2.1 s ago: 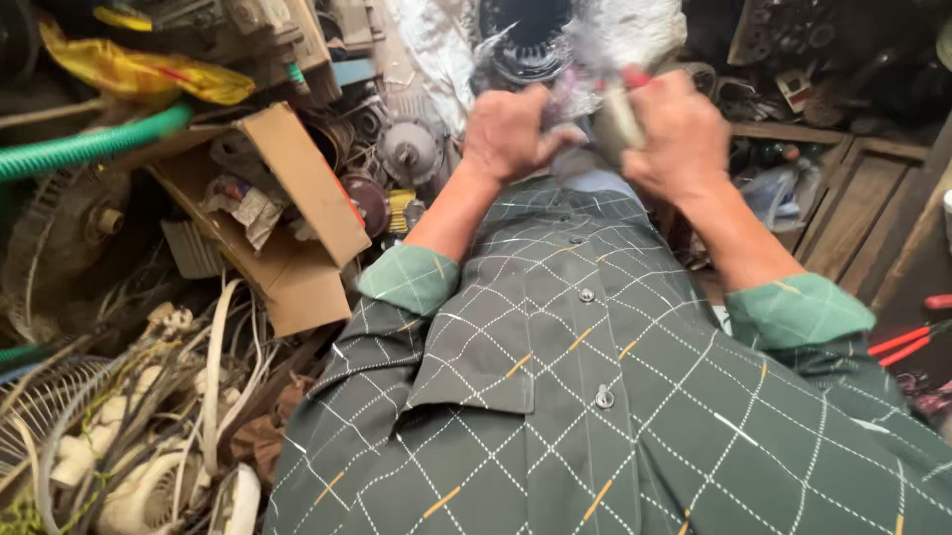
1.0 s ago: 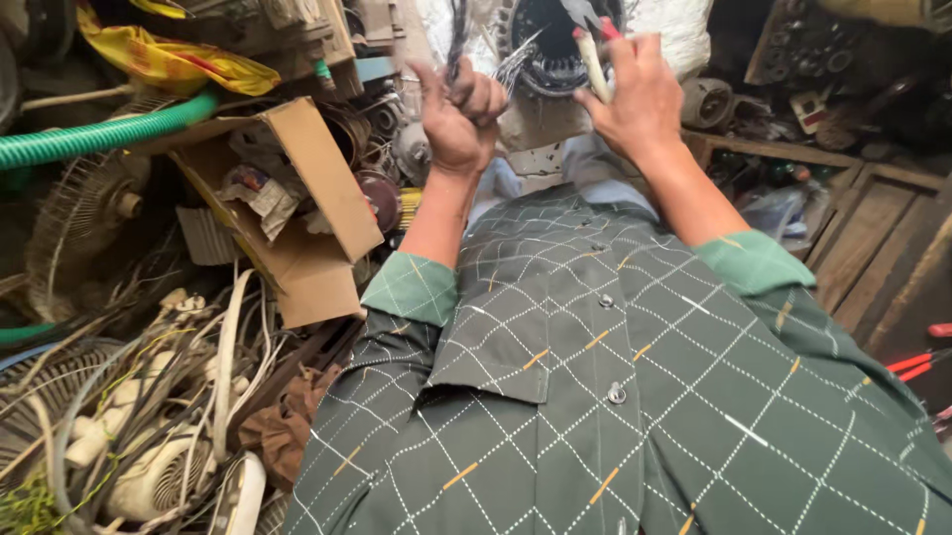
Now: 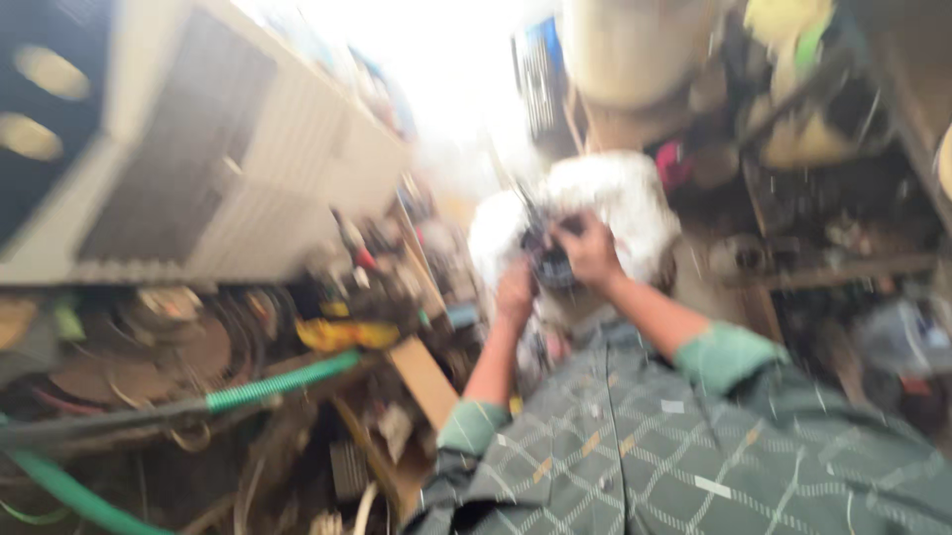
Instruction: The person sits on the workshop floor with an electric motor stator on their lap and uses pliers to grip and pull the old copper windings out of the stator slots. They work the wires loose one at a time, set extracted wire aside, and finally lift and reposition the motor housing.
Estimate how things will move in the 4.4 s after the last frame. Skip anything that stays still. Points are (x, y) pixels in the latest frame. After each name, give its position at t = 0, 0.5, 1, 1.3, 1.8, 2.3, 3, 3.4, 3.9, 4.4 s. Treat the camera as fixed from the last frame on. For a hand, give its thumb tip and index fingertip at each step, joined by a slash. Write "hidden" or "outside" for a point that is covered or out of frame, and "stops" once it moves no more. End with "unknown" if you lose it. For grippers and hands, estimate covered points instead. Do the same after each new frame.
bundle of dark copper winding wire: (531, 238) (549, 255) (550, 271) (544, 265) (544, 270) (541, 263) (558, 279) (547, 282) (541, 290) (539, 287)
left hand: (530, 265)/(538, 252) (559, 257)/(562, 274) (567, 276)/(557, 292) (553, 271)/(542, 289) (563, 280)/(554, 295) (556, 270)/(544, 291) (561, 290)/(561, 289) (564, 297)/(556, 309) (559, 304)/(554, 311) (550, 304)/(543, 318)
right hand: (553, 229)/(554, 229) (571, 248)/(567, 224) (590, 266)/(566, 260) (590, 274)/(560, 261) (564, 262)/(570, 257) (575, 261)/(553, 254) (572, 270)/(587, 262) (582, 282)/(571, 267) (584, 302)/(582, 279) (575, 283)/(560, 276)

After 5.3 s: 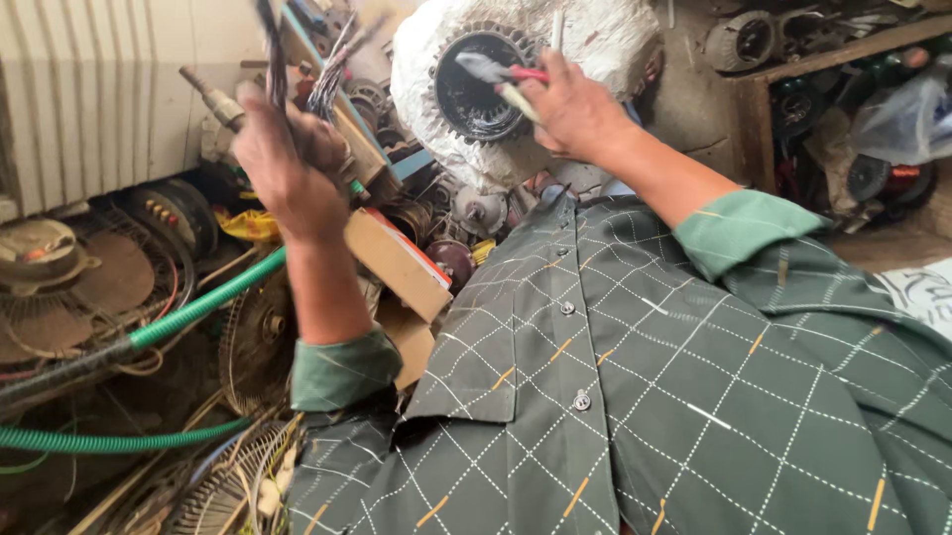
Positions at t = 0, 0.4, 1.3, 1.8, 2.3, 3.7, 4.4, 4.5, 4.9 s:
pliers with red and cream handles: (507, 80) (614, 72) outside (541, 14) (551, 17) outside outside (577, 31) (529, 43)
bundle of dark copper winding wire: (297, 111) (407, 102) (484, 151) (511, 123) (510, 132) (509, 138) (374, 131) (402, 119) (385, 149)
left hand: (251, 114)/(303, 167) (348, 96)/(390, 113) (514, 162)/(493, 167) (526, 143)/(492, 140) (517, 150)/(489, 148) (515, 152)/(487, 150) (350, 135)/(395, 150) (373, 113)/(413, 128) (332, 156)/(374, 168)
right hand: (546, 129)/(531, 89) (595, 125)/(613, 84) (608, 34)/(583, 12) (599, 25)/(563, 7) (602, 47)/(569, 15) outside (605, 39)/outside (560, 63)/(558, 24) (558, 93)/(545, 58)

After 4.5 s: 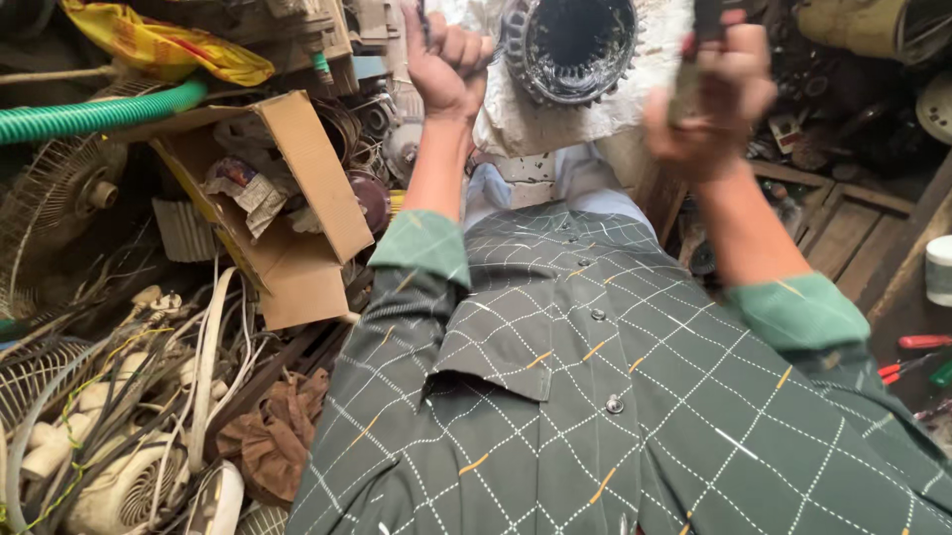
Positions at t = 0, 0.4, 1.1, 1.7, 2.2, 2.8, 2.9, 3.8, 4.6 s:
pliers with red and cream handles: (696, 59) (593, 31) (709, 77) (624, 28) (622, 36) stops
bundle of dark copper winding wire: (424, 27) (400, 51) (460, 73) (474, 152) (499, 171) (631, 219) (617, 233) (673, 248) (641, 263)
left hand: outside/(432, 45) (327, 21)/(372, 67) (263, 10)/(325, 88) (344, 52)/(372, 135) (480, 93)/(468, 160) (589, 119)/(579, 182) (557, 91)/(550, 179) (584, 134)/(588, 193) (559, 178)/(561, 236)
right hand: (659, 78)/(698, 43) (593, 97)/(606, 57) outside (621, 70)/(611, 58) (608, 227)/(658, 195) (729, 216)/(743, 217) (782, 226)/(789, 214) (825, 243)/(781, 238) (745, 239)/(773, 219)

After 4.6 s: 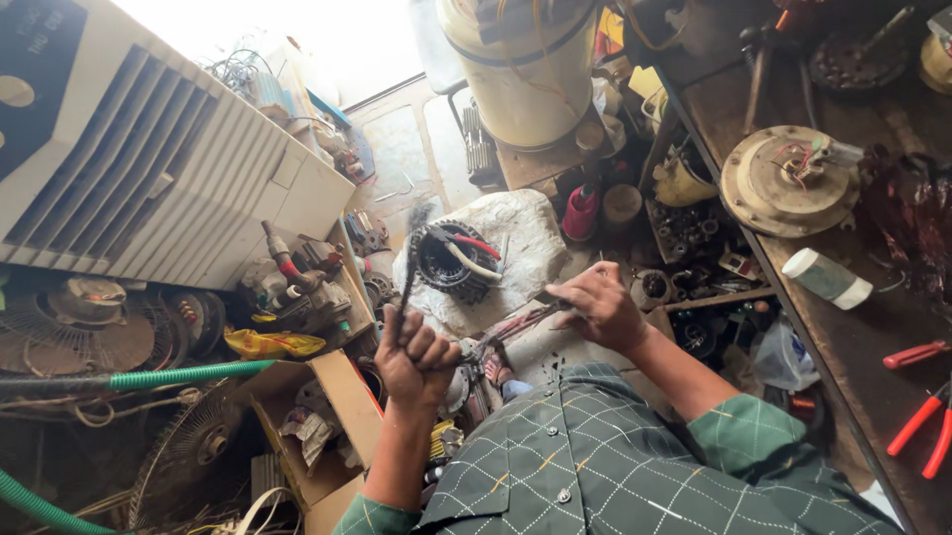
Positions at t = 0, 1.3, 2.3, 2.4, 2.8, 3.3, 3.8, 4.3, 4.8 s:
bundle of dark copper winding wire: (473, 349) (470, 360) (538, 243) (555, 243) (567, 251) (555, 273) (557, 348) (515, 253) (663, 297)
left hand: (384, 308)/(400, 341) (386, 313)/(403, 353) (480, 276)/(501, 264) (484, 280)/(462, 248) (573, 337)/(538, 268) (565, 342)/(554, 295) (564, 357)/(565, 335) (531, 301)/(539, 291) (492, 322)/(503, 307)
right hand: (553, 314)/(553, 293) (569, 328)/(574, 310) (570, 267)/(561, 279) (583, 265)/(574, 277) (599, 253)/(608, 287) (570, 274)/(558, 255) (614, 332)/(582, 336) (499, 344)/(520, 307) (626, 380)/(623, 368)

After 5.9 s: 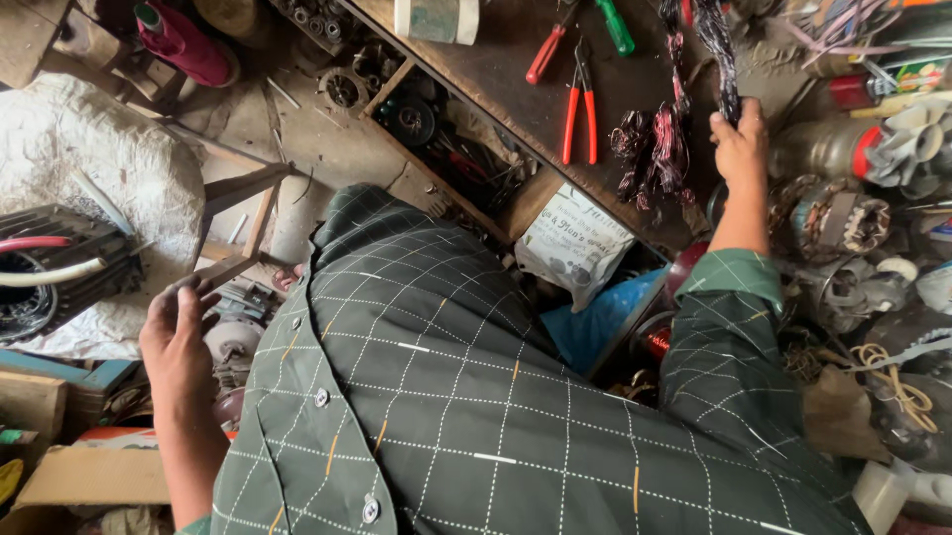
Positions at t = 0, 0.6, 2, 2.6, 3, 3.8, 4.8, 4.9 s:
pliers with red and cream handles: (22, 262) (22, 262) (22, 262) (22, 262) (22, 262) outside (114, 228) (199, 204)
bundle of dark copper winding wire: (721, 59) (696, 61) hidden hidden hidden hidden hidden hidden
left hand: (186, 292)/(194, 280) (184, 310)/(192, 298) (165, 295)/(177, 287) (179, 307)/(191, 299) (161, 310)/(167, 297) (195, 310)/(208, 305) (37, 312)/(61, 301) (38, 321)/(61, 312)
right hand: (713, 113)/(727, 109) (712, 93)/(722, 73) (610, 263)/(613, 268) (634, 375)/(642, 376) (572, 325)/(588, 326) (148, 233)/(88, 206) (221, 236)/(203, 201) (299, 236)/(298, 205)

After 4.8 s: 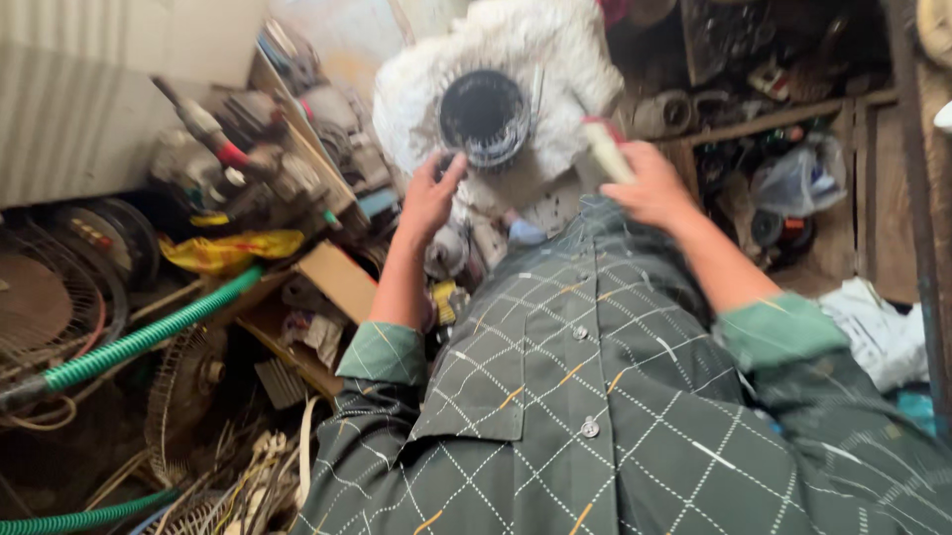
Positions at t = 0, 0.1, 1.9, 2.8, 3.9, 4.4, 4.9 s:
pliers with red and cream handles: (599, 141) (664, 162) (707, 168) (923, 252) hidden hidden hidden
black finned motor stator housing: (483, 116) (483, 116) hidden (446, 172) (449, 174) (440, 171) (448, 181)
left hand: (464, 160)/(464, 160) (456, 167)/(456, 168) (486, 158)/(457, 170) (446, 158)/(422, 154) (430, 143)/(447, 145) (406, 191)/(363, 179) (421, 179)/(398, 175)
right hand: (605, 188)/(612, 153) (661, 227)/(674, 202) (700, 233)/(708, 220) (896, 258)/(913, 255) (617, 186)/(624, 176) (628, 175)/(635, 170) (622, 195)/(629, 189)

